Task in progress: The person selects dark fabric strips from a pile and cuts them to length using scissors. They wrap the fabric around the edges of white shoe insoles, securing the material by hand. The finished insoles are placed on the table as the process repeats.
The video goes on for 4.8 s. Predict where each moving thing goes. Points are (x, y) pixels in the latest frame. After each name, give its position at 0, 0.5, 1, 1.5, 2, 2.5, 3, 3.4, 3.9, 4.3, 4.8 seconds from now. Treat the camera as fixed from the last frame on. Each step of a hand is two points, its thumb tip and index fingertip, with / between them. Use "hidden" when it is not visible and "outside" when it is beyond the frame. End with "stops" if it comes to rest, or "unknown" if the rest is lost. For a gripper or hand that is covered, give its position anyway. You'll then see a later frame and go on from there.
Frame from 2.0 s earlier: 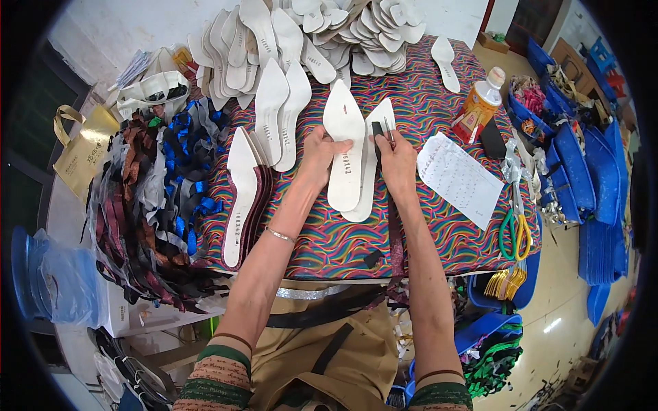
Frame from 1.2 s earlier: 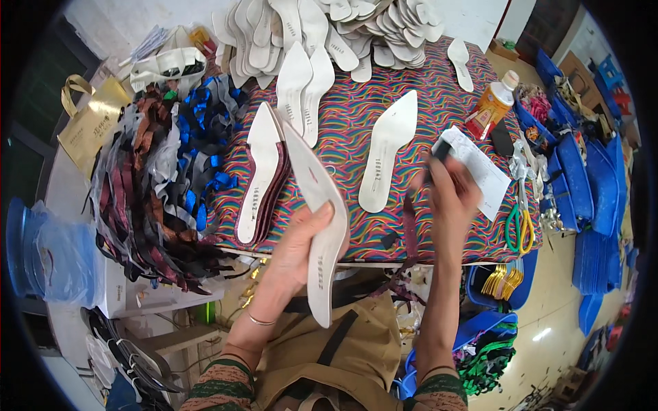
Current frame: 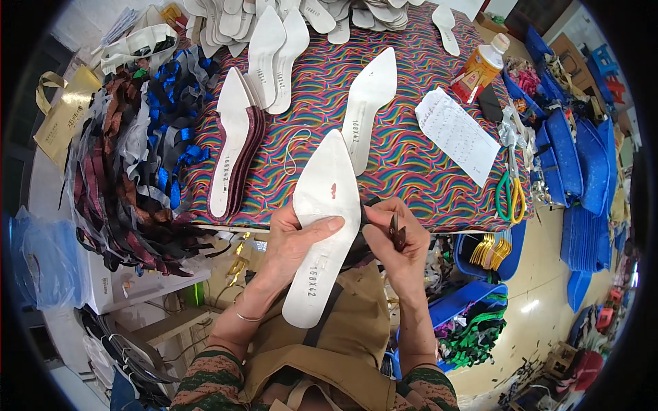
white pointed insole with red mark: (327, 221) (337, 216) (328, 202) (341, 184) (332, 186) (348, 206) (293, 165) (281, 181) (286, 207) (333, 263) (312, 258)
maroon and black fabric strip: (366, 214) (370, 232) (359, 222) (373, 209) (362, 223) (368, 237) (341, 227) (355, 250) (370, 244) (363, 263) (359, 264)
small thread snips: (396, 232) (403, 215) (404, 226) (405, 236) (405, 245) hidden hidden hidden hidden hidden hidden
left hand: (340, 221)/(341, 208) (351, 215)/(352, 204) (345, 194)/(354, 181) (351, 214)/(360, 209) (351, 220)/(361, 227) (369, 253)/(375, 245) (343, 194)/(343, 175) (295, 168)/(313, 167) (345, 230)/(349, 221) (332, 283)/(333, 253) (317, 271)/(321, 248)
right hand: (369, 229)/(365, 210) (372, 211)/(370, 212) (353, 261)/(354, 258) (367, 227)/(363, 213) (372, 238)/(374, 227) (373, 213)/(372, 211) (351, 271)/(350, 243) (349, 277)/(358, 256) (368, 257)/(366, 250) (364, 272)/(367, 259) (386, 263)/(382, 260)

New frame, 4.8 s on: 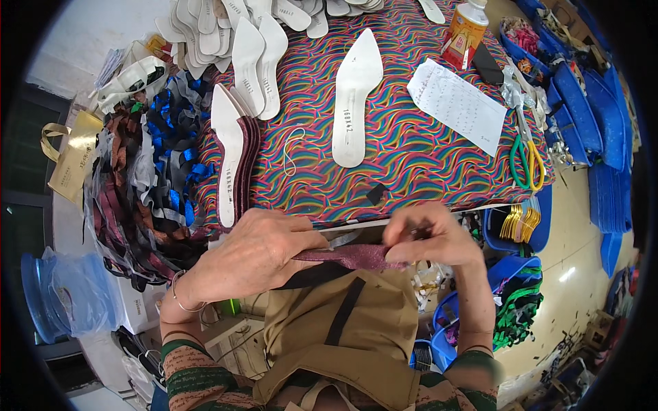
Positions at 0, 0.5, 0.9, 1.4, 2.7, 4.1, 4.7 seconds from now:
white pointed insole with red mark: (314, 256) (341, 258) (332, 240) (347, 241) (213, 184) (257, 223) (255, 226)
maroon and black fabric strip: (362, 257) (372, 243) (351, 246) (359, 241) (425, 208) (388, 155) (401, 149)
small thread snips: hidden (428, 251) (397, 257) (391, 256) (610, 236) (337, 197) hidden
left hand: (321, 269)/(322, 245) (362, 247)/(371, 222) (335, 200)/(356, 189) (352, 228)/(364, 175) (188, 157)/(195, 153) (245, 199)/(249, 194) (272, 219)/(277, 210)
right hand: (390, 254)/(387, 251) (383, 252)/(389, 245) (358, 260)/(360, 253) (364, 262)/(366, 241) (596, 227)/(590, 239) (334, 214)/(328, 210) (346, 252)/(346, 242)

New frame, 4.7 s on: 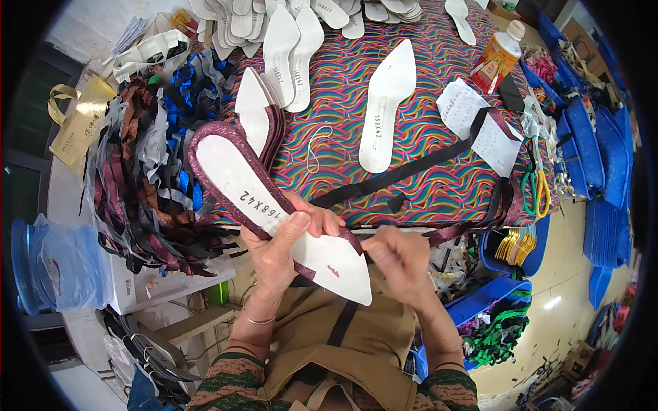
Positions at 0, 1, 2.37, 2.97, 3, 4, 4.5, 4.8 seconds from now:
white pointed insole with red mark: (283, 221) (324, 220) (363, 249) (369, 243) (369, 243) (222, 139) (253, 139) (253, 139)
maroon and black fabric strip: (422, 166) (422, 166) (422, 166) (422, 166) (422, 166) (422, 166) (447, 160) (450, 153)
small thread snips: hidden (401, 267) (404, 218) (441, 186) (441, 186) (359, 222) (318, 213) (328, 224)
left hand: (303, 216)/(308, 207) (358, 245)/(361, 219) (379, 258)/(380, 248) (358, 221)/(404, 239) (358, 219)/(402, 237) (229, 154)/(243, 153) (304, 129)/(292, 102) (388, 100)/(367, 73)
right hand: (367, 257)/(368, 247) (369, 263)/(388, 273) (364, 234)/(372, 204) (413, 171)/(411, 191) (410, 172)/(412, 192) (341, 223)/(342, 225) (339, 210)/(339, 198) (345, 226)/(340, 206)

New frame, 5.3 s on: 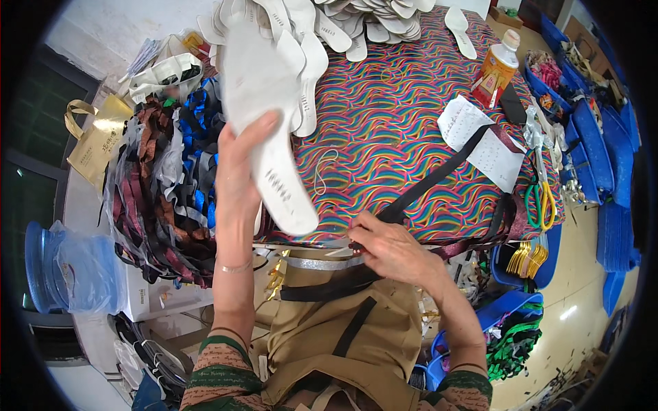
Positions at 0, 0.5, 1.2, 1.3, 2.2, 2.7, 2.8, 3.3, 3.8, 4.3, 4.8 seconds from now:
white pointed insole: (262, 134) (326, 235) (339, 237) (343, 237) (342, 241) (344, 244) (347, 248) (342, 225) (358, 227) (341, 202) (369, 221)
maroon and black fabric strip: (437, 177) (425, 178) (427, 186) (429, 188) (433, 184) (428, 187) (428, 188) (421, 188) (425, 190) (417, 208) (456, 222)
small thread snips: (344, 248) (409, 213) (409, 254) (410, 259) (414, 240) (430, 229) (428, 223) (392, 246) (402, 244) (413, 242) (424, 239)
left hand: (272, 121)/(272, 102) (324, 224)/(351, 216) (341, 225)/(357, 221) (346, 227)/(360, 222) (346, 236)/(353, 232) (350, 240)/(354, 233) (353, 243)/(359, 234) (349, 225)/(355, 214) (362, 228)/(368, 211) (352, 213)/(371, 209) (373, 244)/(386, 241)
right hand: (367, 251)/(358, 240) (379, 224)/(386, 213) (378, 257)/(386, 252) (378, 261)/(385, 255) (392, 232)/(389, 215) (391, 240)/(388, 224) (387, 233)/(388, 228) (371, 249)/(371, 234) (376, 263)/(374, 253) (372, 268)/(376, 265) (388, 246)/(391, 233)

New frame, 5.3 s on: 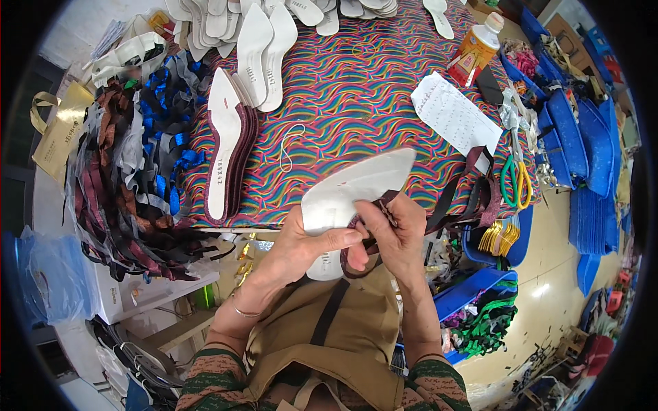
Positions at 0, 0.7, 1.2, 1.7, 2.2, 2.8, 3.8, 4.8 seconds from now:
white pointed insole: (339, 211) (236, 189) (257, 201) (192, 242) (294, 267) (297, 246) (281, 205) (303, 186)
maroon and black fabric strip: (442, 206) (424, 218) (437, 208) (365, 261) (361, 254) (328, 252) (365, 245) (437, 155)
small thread snips: (389, 214) hidden hidden hidden hidden (376, 263) (386, 265) hidden
left hand: (360, 232)/(366, 222) (243, 170)/(257, 169) (328, 244)/(333, 232) (289, 271)/(303, 246) (308, 282)/(317, 248) (300, 205)/(329, 188) (328, 213)/(335, 201) (285, 143)/(302, 152)
right hand: (357, 214)/(362, 197) (344, 267)/(350, 247) (362, 237)/(363, 228) (373, 267)/(362, 244) (395, 242)/(399, 233) (335, 265)/(332, 253) (362, 263)/(364, 234) (529, 96)/(531, 93)

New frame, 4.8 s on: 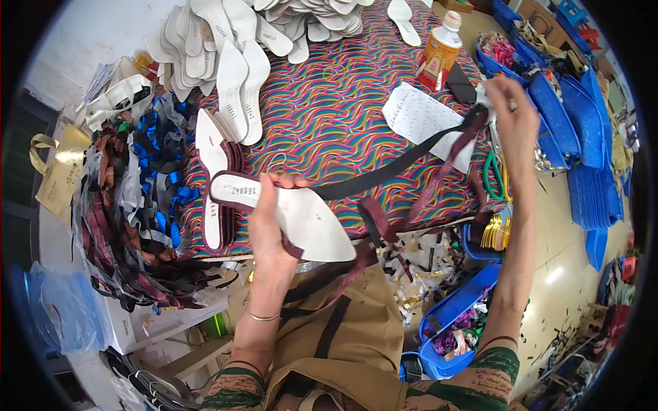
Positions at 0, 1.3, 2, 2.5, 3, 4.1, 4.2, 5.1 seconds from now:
white pointed insole: (283, 213) (268, 229) (283, 235) (325, 260) (339, 268) (331, 249) (332, 243) (293, 289)
maroon and black fabric strip: (396, 166) (426, 174) stops
small thread snips: hidden (366, 250) (361, 254) (364, 233) (364, 213) (394, 184) (393, 189) (360, 201)
left hand: (261, 176)/(278, 182) (291, 211)/(296, 205) (333, 237)/(336, 223) (353, 275)/(356, 262) (355, 287)/(361, 279) (312, 236)/(365, 239) (319, 234)/(358, 235) (297, 263)/(303, 223)
right hand: (489, 87)/(492, 83) (349, 242)/(347, 234) (338, 251)/(352, 258) (338, 234)/(340, 242) (339, 219)/(355, 223) (369, 189)/(371, 196) (366, 192)/(368, 200) (344, 198)/(335, 221)

